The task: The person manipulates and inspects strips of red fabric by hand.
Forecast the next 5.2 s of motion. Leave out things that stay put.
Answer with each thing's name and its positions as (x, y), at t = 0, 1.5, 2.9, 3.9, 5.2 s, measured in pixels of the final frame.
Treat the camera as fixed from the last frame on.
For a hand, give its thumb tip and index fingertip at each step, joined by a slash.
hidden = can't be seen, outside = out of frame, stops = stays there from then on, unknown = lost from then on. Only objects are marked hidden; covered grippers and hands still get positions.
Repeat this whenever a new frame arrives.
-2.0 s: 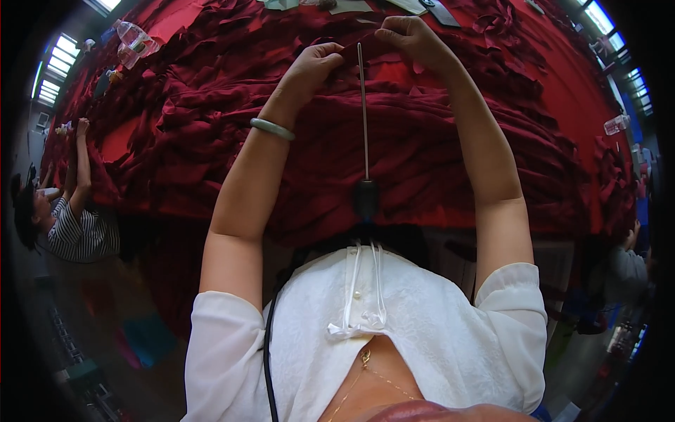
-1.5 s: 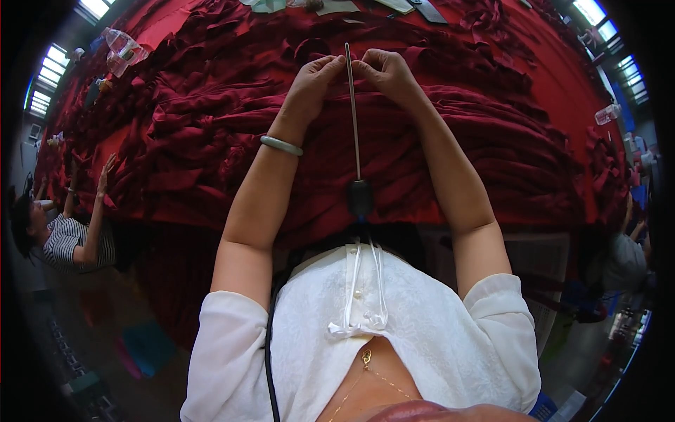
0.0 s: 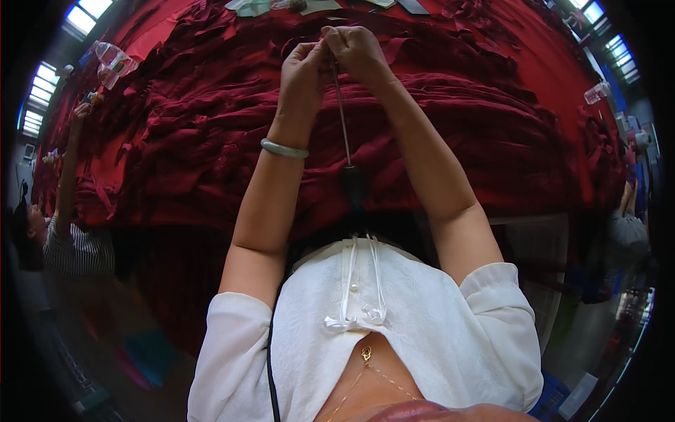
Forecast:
dark red fabric strip: (328, 47) (325, 64) (322, 59) (324, 56) (316, 53)
left hand: (318, 41)/(320, 44) (318, 51)/(320, 56) (303, 53)/(317, 61) (311, 44)/(318, 44) (307, 39)/(311, 43)
right hand: (322, 35)/(324, 47) (323, 79)/(332, 95) (316, 75)/(312, 80) (322, 88)/(331, 95) (314, 62)/(325, 77)

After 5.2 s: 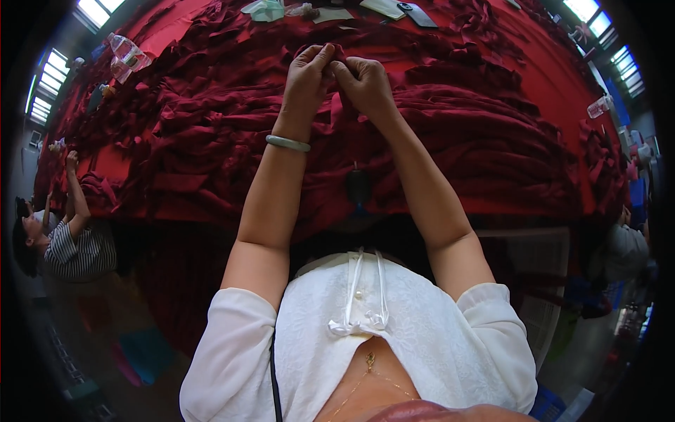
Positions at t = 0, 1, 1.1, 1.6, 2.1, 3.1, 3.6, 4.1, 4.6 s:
dark red fabric strip: (337, 57) (343, 56) (344, 59) (338, 58) (340, 52) outside (393, 35) (347, 50) (406, 31)
left hand: (329, 43)/(333, 47) (330, 45)/(337, 44) (330, 48)/(336, 46) (333, 48)/(337, 52) (335, 45)/(339, 48) (348, 8)/(340, 5) (254, 42)/(249, 38) (336, 60)/(349, 43) (326, 46)/(328, 48)
right hand: (335, 66)/(344, 81) (338, 74)/(351, 84) (340, 78)/(354, 88) (340, 49)/(350, 65) (340, 62)/(353, 74) (531, 6)/(527, 4) (566, 81)/(560, 76) (382, 39)/(377, 38) (496, 21)/(504, 24)

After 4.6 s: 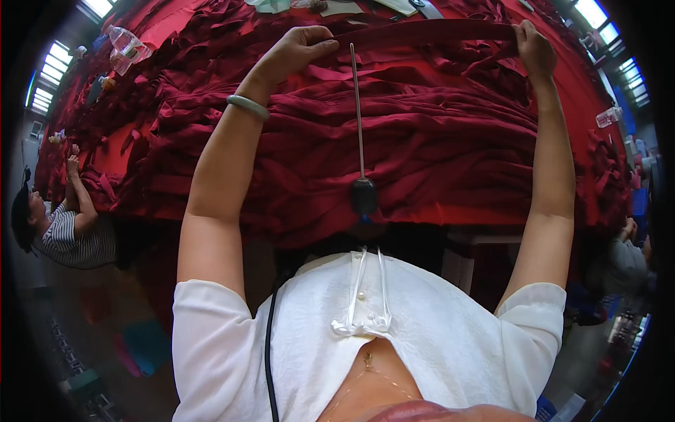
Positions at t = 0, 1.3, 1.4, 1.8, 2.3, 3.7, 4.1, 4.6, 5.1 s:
dark red fabric strip: (422, 31) (339, 68) (359, 64) (360, 74) (355, 88) (354, 52) (351, 56) (349, 42) (356, 60)
left hand: (336, 43)/(337, 45) (342, 54)/(351, 58) (354, 61)/(359, 61) (352, 72)/(354, 72) (354, 86)/(361, 85) (345, 53)/(346, 61) (346, 56)/(346, 62) (337, 62)/(346, 73) (347, 70)/(367, 78)
right hand: (516, 26)/(523, 30) (369, 49)/(377, 42) (366, 57)/(370, 52) (376, 57)/(390, 57) (359, 83)/(363, 83) (363, 63)/(366, 66) (352, 42)/(360, 61) (342, 28)/(346, 38) (374, 75)/(374, 91)

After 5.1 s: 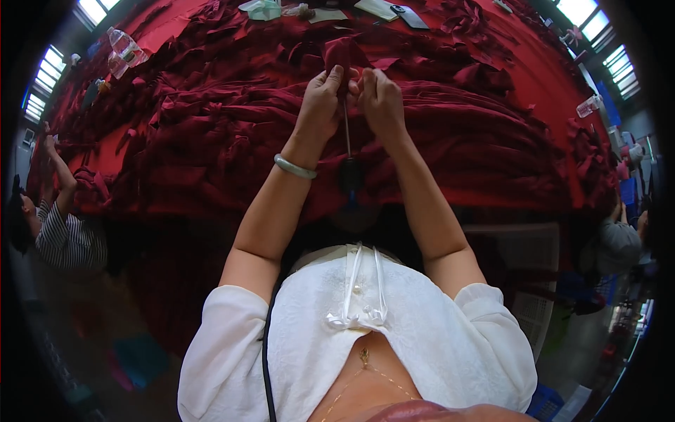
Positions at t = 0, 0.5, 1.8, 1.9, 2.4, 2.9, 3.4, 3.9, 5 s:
dark red fabric strip: (343, 57) (339, 74) (340, 71) (339, 71) (337, 55) (338, 61) (339, 62) (340, 58) (337, 68)
left hand: (335, 67)/(352, 73) (326, 51)/(337, 58) (325, 60)/(338, 66) (328, 58)/(340, 65) (317, 81)/(328, 88) (334, 76)/(334, 81) (332, 62)/(335, 67) (319, 66)/(325, 77) (331, 53)/(335, 56)
right hand: (359, 69)/(359, 86) (339, 114)/(347, 125) (333, 99)/(332, 107) (339, 93)/(336, 104) (329, 55)/(333, 65) (342, 71)/(350, 74) (336, 83)/(349, 74) (329, 72)/(348, 77) (339, 86)/(345, 96)

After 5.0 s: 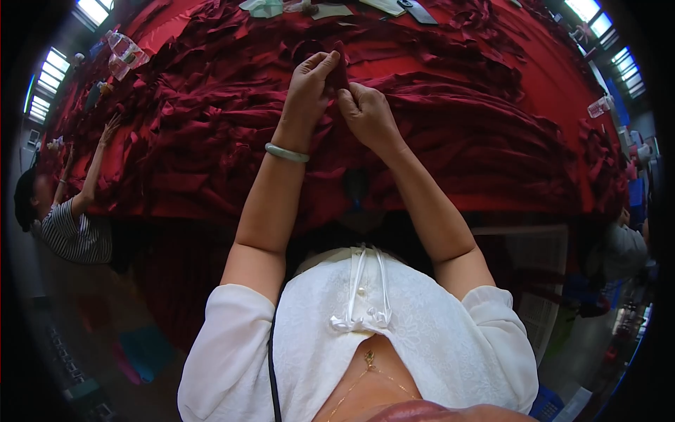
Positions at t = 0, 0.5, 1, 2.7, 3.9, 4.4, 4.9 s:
dark red fabric strip: (339, 69) (338, 66) (342, 59) outside (391, 95) (388, 97) hidden
left hand: (333, 53)/(336, 56) (329, 50)/(332, 54) (338, 57)/(342, 62) (223, 1)/outside (222, 97)/(217, 91) (264, 155)/(263, 119) (265, 154)/(262, 123)
right hand: (342, 89)/(348, 99) (343, 76)/(356, 89) (346, 51)/(357, 70) outside/(199, 0) (561, 148)/(562, 151) (501, 60)/(508, 59) (366, 32)/(360, 26)

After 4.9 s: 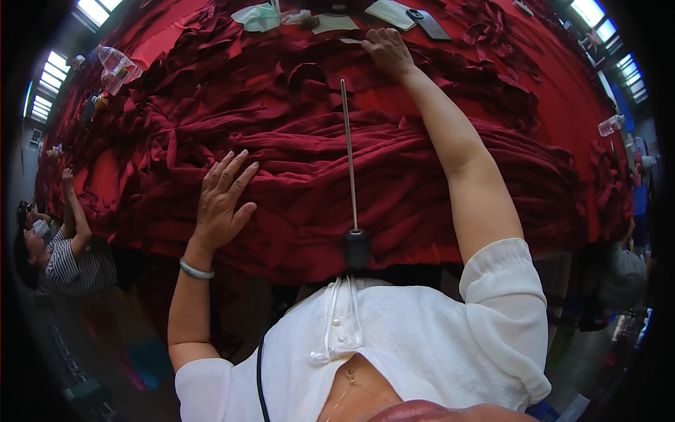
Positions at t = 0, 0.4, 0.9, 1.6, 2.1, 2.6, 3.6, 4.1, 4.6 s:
dark red fabric strip: (378, 53) (329, 21) (398, 46) (318, 70) (338, 90) (347, 102) (342, 80) (337, 78) (342, 85)
left hand: (259, 200)/(255, 164) (314, 35)/(307, 16) (308, 50)/(312, 53) (288, 63)/(284, 59) (326, 83)/(325, 79) (342, 103)/(349, 101) (329, 79)/(334, 89) (332, 71)/(335, 76) (332, 73)/(336, 81)
right hand: (371, 47)/(365, 40) (351, 9)/(354, 6) (478, 26)/(480, 15) (356, 96)/(355, 97) (350, 100)/(350, 98) (352, 98)/(355, 98) (350, 87)/(353, 101) (339, 82)/(348, 99) (340, 99)/(349, 110)

